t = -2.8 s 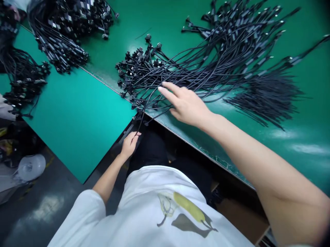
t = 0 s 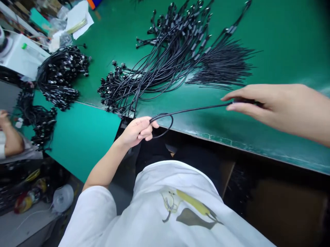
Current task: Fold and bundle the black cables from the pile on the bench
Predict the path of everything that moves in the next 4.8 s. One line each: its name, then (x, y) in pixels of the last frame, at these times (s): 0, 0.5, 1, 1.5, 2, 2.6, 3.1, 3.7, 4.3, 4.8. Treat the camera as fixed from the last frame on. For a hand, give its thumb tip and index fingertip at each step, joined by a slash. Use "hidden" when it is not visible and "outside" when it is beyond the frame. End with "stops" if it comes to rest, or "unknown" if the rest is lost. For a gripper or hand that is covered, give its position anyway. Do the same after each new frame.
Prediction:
black cable with connectors: (171, 115) (161, 104) (180, 110) (180, 120) (185, 133) (197, 133) (209, 125) (211, 121) (198, 108) (203, 113)
thin black twist tie: hidden hidden hidden hidden hidden hidden hidden hidden (256, 81) (199, 122)
left hand: (150, 119)/(156, 127) (154, 106)/(159, 114) (174, 116)/(175, 130) (182, 131)/(174, 135) (189, 137)/(187, 148) (192, 131)/(200, 143) (210, 126)/(208, 135) (206, 130)/(207, 131) (201, 109)/(198, 118) unknown
right hand: (235, 108)/(224, 103) (197, 138)/(196, 139) (188, 104)/(188, 114) (189, 108)/(181, 114) (184, 109)/(180, 107) (202, 101)/(195, 108) (222, 87)/(211, 100) (219, 97)/(216, 104) (262, 83)/(267, 83) (204, 124)/(200, 127)

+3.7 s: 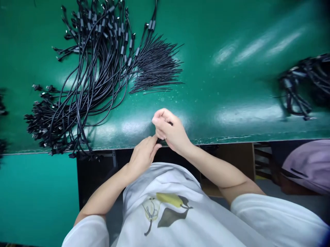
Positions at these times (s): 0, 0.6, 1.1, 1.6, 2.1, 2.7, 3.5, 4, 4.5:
black cable with connectors: (159, 138) (144, 128) (150, 131) (146, 135) (148, 150) (140, 137) (131, 143) (152, 129) outside
thin black twist tie: hidden (184, 81) (150, 140) hidden hidden (141, 142) hidden hidden hidden
left hand: (160, 144)/(162, 142) (145, 131)/(149, 137) unknown
right hand: (153, 120)/(156, 122) (188, 82)/(192, 82) (154, 143)/(154, 144) (144, 158)/(143, 152) (151, 158)/(158, 154) (140, 149)/(150, 153) (141, 147)/(147, 147) (157, 130)/(160, 127) (321, 72)/outside

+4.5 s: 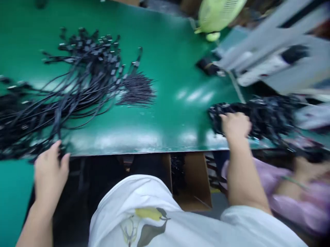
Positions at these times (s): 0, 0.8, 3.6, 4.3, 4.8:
black cable with connectors: hidden (37, 112) (93, 140) (111, 152) (116, 151)
left hand: (69, 155)/(58, 139) (4, 154)/(12, 155) (68, 147)/(83, 136) (103, 158)/(111, 160) (108, 158)/(114, 169)
right hand: (218, 109)/(224, 120) (29, 88)/(37, 92) (149, 152)/(143, 154) (115, 149)/(119, 144) (120, 140)/(119, 142)

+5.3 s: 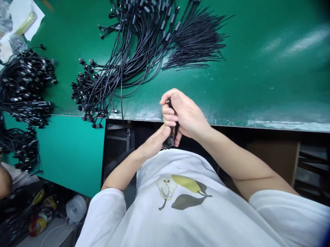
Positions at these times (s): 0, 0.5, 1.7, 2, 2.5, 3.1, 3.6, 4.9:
black cable with connectors: (173, 128) (179, 128) (178, 103) (181, 106) (178, 111) (177, 122) (168, 106) (170, 114)
thin black twist tie: hidden hidden (220, 56) (187, 103) hidden hidden (168, 108) (170, 117)
left hand: (171, 125)/(179, 131) (188, 135)/(185, 138) (182, 105)/(184, 112) (185, 107)/(189, 102) (176, 121)/(173, 127) (179, 128)/(173, 130) (166, 107)/(171, 112) (173, 118)/(178, 112)
right hand: (174, 90)/(164, 103) (183, 87)/(170, 103) (233, 55)/(240, 53) (202, 100)/(200, 99) (176, 125)/(172, 127) (180, 128)/(187, 124) (172, 112)/(176, 115) (171, 119)/(181, 127)

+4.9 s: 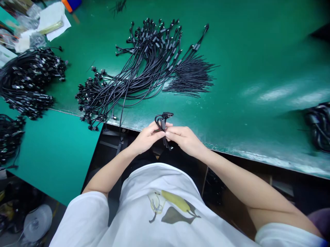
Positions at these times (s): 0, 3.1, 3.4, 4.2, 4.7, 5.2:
black cable with connectors: hidden (92, 105) (142, 129) (124, 125) (143, 130) (152, 137)
left hand: (167, 133)/(171, 128) (99, 129)/(107, 128) (136, 138)/(143, 142) (111, 124)/(119, 122) (134, 128)/(142, 135) (148, 137)/(145, 149)
right hand: (165, 133)/(172, 142) (147, 119)/(156, 122) (150, 125)/(161, 122) (188, 125)/(174, 122) (152, 119)/(153, 122) (156, 120)/(150, 127)

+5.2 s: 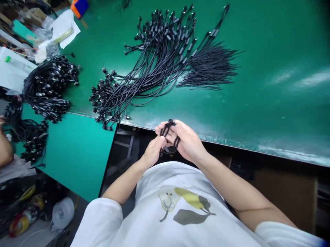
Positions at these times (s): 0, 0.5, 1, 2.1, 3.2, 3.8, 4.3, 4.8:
black cable with connectors: (170, 137) (179, 135) (183, 138) (192, 143) (201, 122) (173, 113) (179, 112) (187, 117)
thin black twist tie: hidden hidden hidden hidden hidden (225, 55) (199, 102) (182, 124)
left hand: (165, 137)/(162, 149) (185, 149)/(183, 141) (193, 154)/(190, 150) (192, 139)/(191, 145) (193, 135)/(192, 137) (179, 113)/(176, 123) (184, 113)/(187, 115) unknown
right hand: (176, 119)/(167, 126) (180, 111)/(181, 118) (188, 109)/(177, 113) (197, 103)/(185, 113) (195, 108)/(192, 120) (235, 53)/(231, 54) (218, 99)/(215, 101) (188, 128)/(188, 132)

